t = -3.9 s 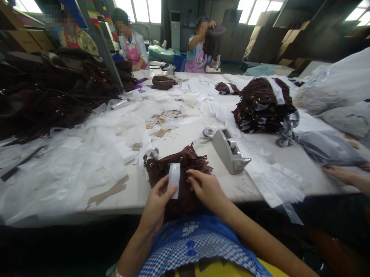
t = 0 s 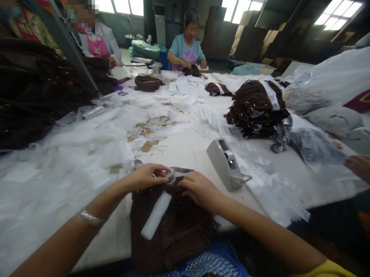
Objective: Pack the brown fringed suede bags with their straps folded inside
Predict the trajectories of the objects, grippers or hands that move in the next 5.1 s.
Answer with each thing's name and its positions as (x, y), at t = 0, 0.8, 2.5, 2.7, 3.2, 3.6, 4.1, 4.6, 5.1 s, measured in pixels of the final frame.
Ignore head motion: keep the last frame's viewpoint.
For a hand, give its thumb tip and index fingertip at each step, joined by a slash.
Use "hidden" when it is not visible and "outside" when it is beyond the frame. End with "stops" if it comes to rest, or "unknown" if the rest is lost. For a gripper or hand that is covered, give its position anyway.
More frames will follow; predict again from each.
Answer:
brown fringed suede bag: (172, 225) (173, 227) (178, 215) (174, 206) (175, 202) (173, 201) (174, 200) (174, 202) (172, 197)
coiled strap in clear plastic: (172, 176) (183, 189) hidden hidden hidden hidden hidden hidden hidden
left hand: (170, 180)/(171, 173) (183, 195)/(180, 193) (183, 194)/(185, 196) (177, 171)/(173, 178) (141, 188)/(142, 177) (159, 251)/(150, 225) (159, 235)/(151, 224) (138, 241)/(155, 221) (145, 235)/(142, 221)
right hand: (181, 194)/(175, 189) (195, 207)/(186, 206) (177, 177)/(176, 176) (177, 160)/(178, 162) (199, 174)/(194, 166) (211, 225)/(213, 195) (207, 208)/(205, 195) (210, 208)/(203, 196) (207, 206)/(204, 195)

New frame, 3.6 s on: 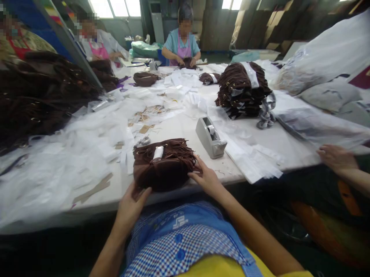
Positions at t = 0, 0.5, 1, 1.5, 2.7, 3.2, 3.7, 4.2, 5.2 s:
brown fringed suede bag: (164, 164) (164, 165) (163, 166) (161, 162) (161, 163) (157, 160) (155, 164) (155, 159) (156, 159)
left hand: (150, 187)/(145, 177) (150, 179)/(146, 176) (134, 177)/(148, 173) (140, 178)/(140, 174) (154, 183)/(163, 168) (150, 174)/(135, 167) (146, 186)/(138, 174) (146, 173)/(152, 161) (153, 178)/(152, 166)
right hand: (190, 174)/(193, 155) (189, 166)/(189, 159) (192, 167)/(187, 159) (190, 165)/(188, 159) (193, 169)/(187, 155) (170, 165)/(157, 158) (172, 171)/(160, 172) (182, 156)/(172, 146) (174, 176)/(165, 174)

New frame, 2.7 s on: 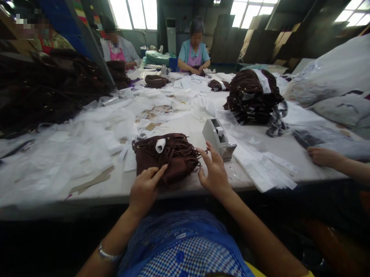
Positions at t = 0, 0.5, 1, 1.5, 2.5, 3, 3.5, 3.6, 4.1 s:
brown fringed suede bag: (165, 159) (162, 155) (158, 159) (159, 155) (161, 154) stops
left hand: (156, 179)/(167, 164) (152, 169)/(137, 161) (147, 182)/(140, 168) (148, 169)/(156, 156) (156, 174)/(155, 162) (173, 159)/(174, 149) (162, 170)/(166, 159) (166, 177)/(173, 165) (168, 167)/(170, 155)
right hand: (199, 169)/(194, 152) (174, 161)/(163, 152) (176, 169)/(164, 168) (187, 155)/(178, 143) (177, 174)/(168, 171) (178, 175)/(168, 171) (178, 175)/(168, 171) (178, 174)/(168, 171) (182, 168)/(174, 165)

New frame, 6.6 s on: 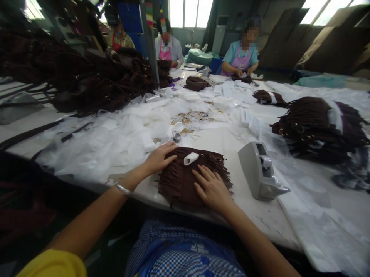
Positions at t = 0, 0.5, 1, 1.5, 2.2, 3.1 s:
brown fringed suede bag: (192, 177) (187, 168) (184, 160) (181, 156) (180, 159) (189, 160)
left hand: (176, 159)/(178, 149) (154, 194)/(170, 180) (191, 206)/(200, 192) (187, 194)/(199, 183) (186, 194)/(198, 182) (195, 201)/(199, 182)
right hand: (196, 184)/(192, 171) (194, 185)/(192, 171) (242, 197)/(235, 185) (236, 198)/(225, 181) (223, 197)/(223, 178) (197, 203)/(199, 183)

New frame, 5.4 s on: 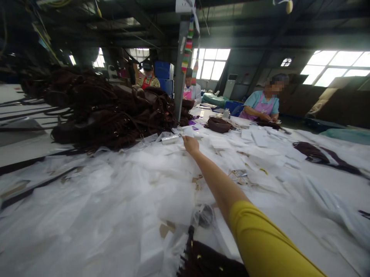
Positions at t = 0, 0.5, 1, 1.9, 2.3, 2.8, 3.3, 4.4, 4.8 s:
brown fringed suede bag: (211, 263) (211, 263) (211, 263) (198, 222) (201, 218) (203, 220) (202, 220) (202, 223) (197, 211)
folded white foam sheet: hidden (189, 133) (232, 146) outside hidden hidden hidden hidden hidden
right hand: (183, 137)/(183, 141) (191, 133)/(192, 135) (263, 151)/(265, 146) unknown

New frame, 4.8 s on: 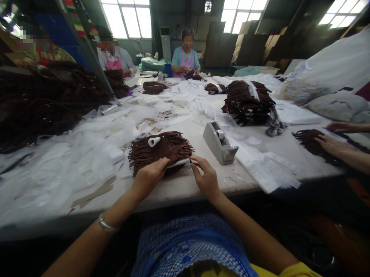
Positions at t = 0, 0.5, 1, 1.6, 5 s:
brown fringed suede bag: (160, 153) (160, 152) (166, 156) (164, 166) (168, 165)
folded white foam sheet: (179, 163) (176, 159) (187, 173) hidden hidden
left hand: (164, 169)/(169, 161) (162, 166)/(166, 155) (167, 180)/(177, 169) (176, 190)/(185, 180) unknown
right hand: (191, 165)/(187, 159) (173, 162)/(174, 167) (176, 177)/(176, 172) (179, 167)/(174, 160) (227, 73)/(226, 73)

